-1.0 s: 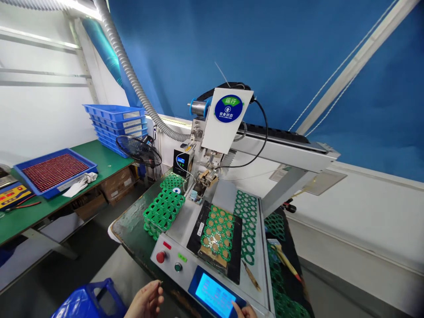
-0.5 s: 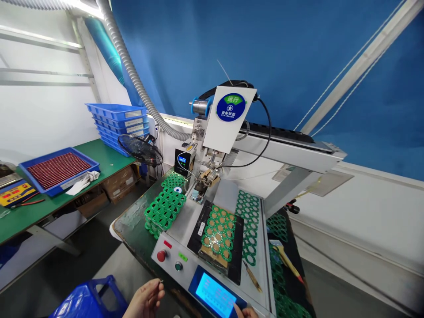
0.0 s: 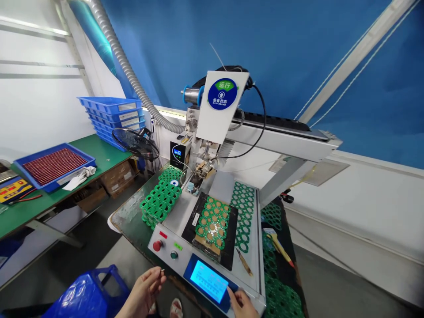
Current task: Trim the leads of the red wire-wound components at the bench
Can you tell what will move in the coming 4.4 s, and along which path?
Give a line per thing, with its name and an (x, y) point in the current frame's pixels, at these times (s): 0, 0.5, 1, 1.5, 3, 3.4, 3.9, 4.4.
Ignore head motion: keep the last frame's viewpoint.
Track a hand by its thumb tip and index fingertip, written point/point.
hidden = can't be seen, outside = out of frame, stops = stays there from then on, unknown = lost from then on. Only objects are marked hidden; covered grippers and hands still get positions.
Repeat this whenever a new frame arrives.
small thin metal pin: (163, 270) (176, 271) (179, 271) (174, 275) (199, 217) (197, 194) (199, 186) (203, 184)
left hand: (162, 270)/(159, 269) (175, 272)/(174, 266) (180, 274)/(179, 270) (174, 273)/(172, 274) (202, 216)/(199, 216) (198, 193)/(198, 195) (199, 187)/(200, 187) (194, 181)/(195, 181)
right hand: (229, 289)/(234, 301) (230, 288)/(233, 303) (229, 287)/(235, 304) (230, 287)/(235, 303) (199, 217)/(197, 222) (197, 194)/(195, 197) (199, 185)/(198, 190) (204, 183)/(203, 186)

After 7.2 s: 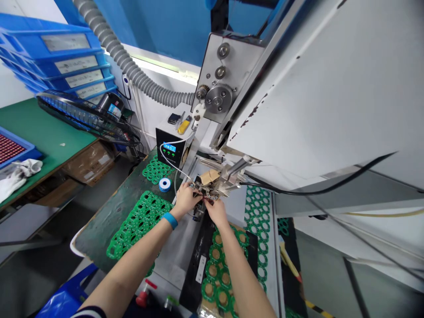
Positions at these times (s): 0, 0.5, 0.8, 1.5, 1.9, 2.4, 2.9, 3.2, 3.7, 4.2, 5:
small thin metal pin: (204, 199) (204, 199) (204, 200) (245, 237) (247, 248) (244, 247) stops
right hand: (202, 197)/(203, 198) (204, 199)/(201, 198) (206, 200)/(203, 199) (248, 241)/(244, 239) (251, 254)/(246, 251) (248, 252)/(244, 249) stops

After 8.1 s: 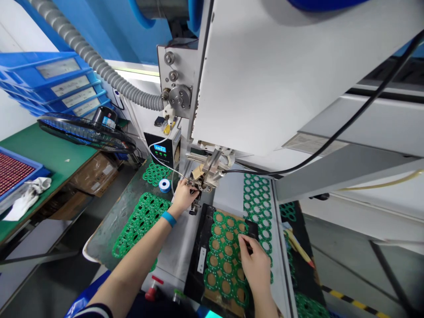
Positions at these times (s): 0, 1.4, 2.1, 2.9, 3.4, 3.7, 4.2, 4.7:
small thin metal pin: (238, 234) (200, 194) stops
right hand: (241, 238)/(238, 237) (196, 194)/(197, 195) stops

